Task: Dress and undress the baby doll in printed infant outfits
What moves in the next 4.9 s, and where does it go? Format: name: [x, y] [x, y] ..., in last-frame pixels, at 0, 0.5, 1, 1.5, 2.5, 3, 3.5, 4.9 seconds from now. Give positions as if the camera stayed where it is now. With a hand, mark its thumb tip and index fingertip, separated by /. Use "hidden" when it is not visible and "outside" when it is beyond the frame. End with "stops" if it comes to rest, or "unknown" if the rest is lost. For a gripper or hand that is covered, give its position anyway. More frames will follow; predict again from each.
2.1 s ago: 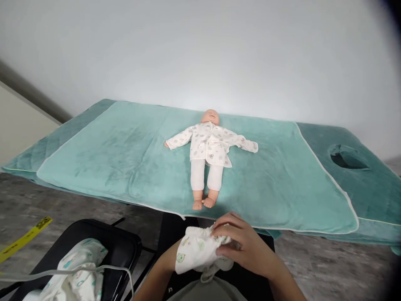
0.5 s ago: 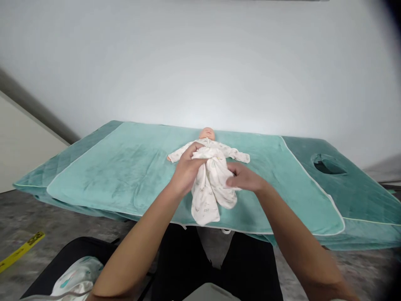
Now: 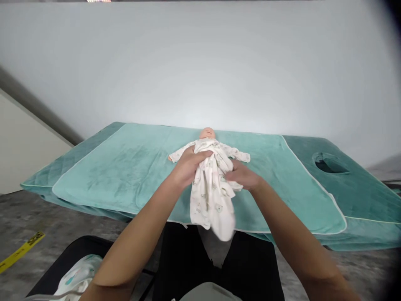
white printed baby pants: [212, 191] [222, 181] [215, 183] [210, 195] [212, 213] [207, 205] [208, 193] [210, 192]
baby doll: [207, 144] [207, 144] [207, 144] [207, 144] [207, 163] [206, 158] stops
left hand: [216, 153]/[217, 151] [222, 165]/[227, 158] [220, 163]/[221, 161] [211, 164]/[215, 164] [215, 209]/[218, 195] [210, 180]/[210, 178] [210, 167]/[212, 166] [173, 167]/[171, 164]
right hand: [221, 177]/[210, 172] [231, 151]/[220, 150] [228, 167]/[218, 162] [217, 185]/[208, 181] [223, 201]/[217, 197] [221, 189]/[223, 191] [223, 169]/[224, 168] [230, 161]/[230, 158]

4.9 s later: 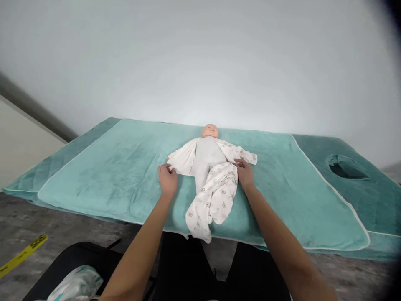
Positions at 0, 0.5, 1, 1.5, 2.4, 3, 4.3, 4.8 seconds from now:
white printed baby pants: [213, 198] [212, 200] [212, 202] [210, 196] [212, 174] [213, 177] [217, 178] [219, 180]
baby doll: [207, 161] [207, 161] [207, 161] [207, 161] [220, 150] [218, 149] stops
white printed baby shirt: [209, 155] [220, 149] stops
left hand: [172, 171]/[170, 167] [191, 178]/[193, 178] [213, 188]/[214, 182] [209, 173]/[205, 173] [209, 144]/[204, 145] [207, 155]/[206, 144] [206, 150]/[211, 148] [212, 156]/[215, 153]
right hand: [236, 164]/[235, 160] [228, 167]/[227, 165] [220, 181]/[223, 178] [222, 167]/[226, 155] [231, 154]/[230, 152] [232, 146]/[232, 143] [217, 147]/[213, 145] [218, 148]/[213, 147]

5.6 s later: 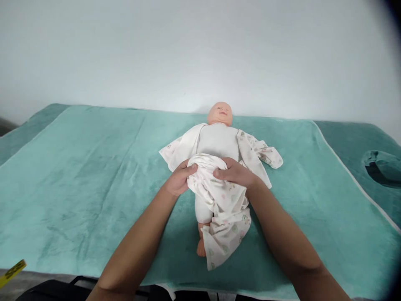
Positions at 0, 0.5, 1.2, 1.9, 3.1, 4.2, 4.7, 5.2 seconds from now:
white printed baby pants: [222, 201] [224, 233] [221, 257] [214, 268] [214, 217] [215, 203] [213, 203] [218, 196]
baby doll: [216, 159] [221, 168] [218, 173] [225, 173] [218, 155] stops
left hand: [197, 165]/[205, 164] [202, 222]/[203, 202] [199, 270]/[192, 248] unknown
right hand: [212, 175]/[206, 174] [209, 213]/[213, 206] [207, 239]/[206, 225] [218, 238]/[216, 216] [230, 157]/[233, 157] [241, 153]/[242, 159] [238, 157]/[241, 156] [244, 143]/[246, 140]

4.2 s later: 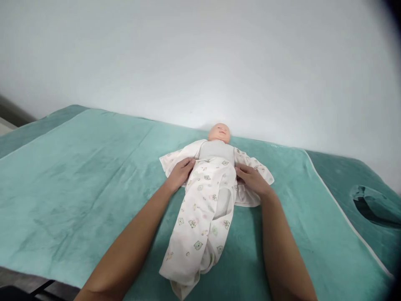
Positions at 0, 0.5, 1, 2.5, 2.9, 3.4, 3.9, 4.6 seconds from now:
white printed baby pants: [204, 217] [202, 217] [207, 210] [204, 213] [207, 204] [214, 210] [220, 211] [214, 215]
left hand: [197, 160]/[196, 167] [203, 164]/[203, 161] [196, 152]/[197, 157] [176, 205]/[176, 196] [208, 261]/[209, 258] [229, 241]/[225, 239] [232, 203]/[229, 207] [213, 158]/[210, 157]
right hand: [234, 171]/[235, 177] [231, 175]/[234, 174] [238, 162]/[240, 160] [233, 174]/[235, 174] [233, 175]/[233, 173] [236, 170]/[236, 169] [237, 166]/[237, 164] [234, 166]/[233, 166]

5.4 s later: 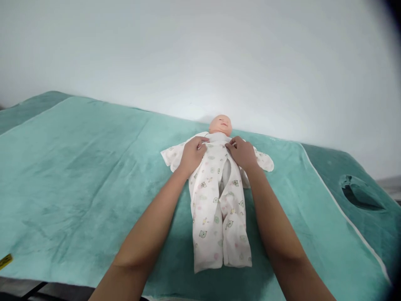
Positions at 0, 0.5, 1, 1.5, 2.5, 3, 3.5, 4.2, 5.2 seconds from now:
left hand: [204, 146]/[199, 150] [204, 150]/[204, 152] [201, 169]/[201, 166] [199, 161]/[198, 158] [206, 161]/[205, 151] [210, 165]/[215, 154] [199, 160]/[202, 156] [205, 150]/[200, 151] [201, 146]/[196, 151]
right hand: [228, 144]/[230, 147] [237, 160]/[237, 165] [240, 169]/[239, 167] [238, 161]/[244, 161] [239, 158]/[233, 156] [235, 164]/[231, 157] [238, 162]/[235, 160] [229, 152]/[234, 154] [223, 143]/[225, 144]

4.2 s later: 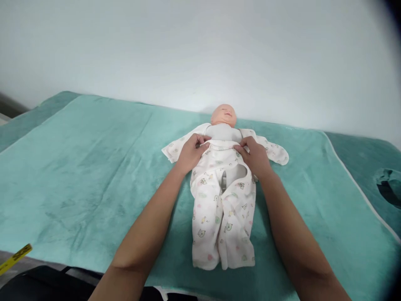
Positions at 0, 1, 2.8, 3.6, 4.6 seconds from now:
white printed baby pants: [223, 202] [220, 200] [221, 198] [220, 199] [220, 194]
right hand: [235, 146]/[240, 147] [228, 136]/[230, 136] [246, 149]/[244, 147] [246, 147]/[244, 148] [228, 132]/[235, 134]

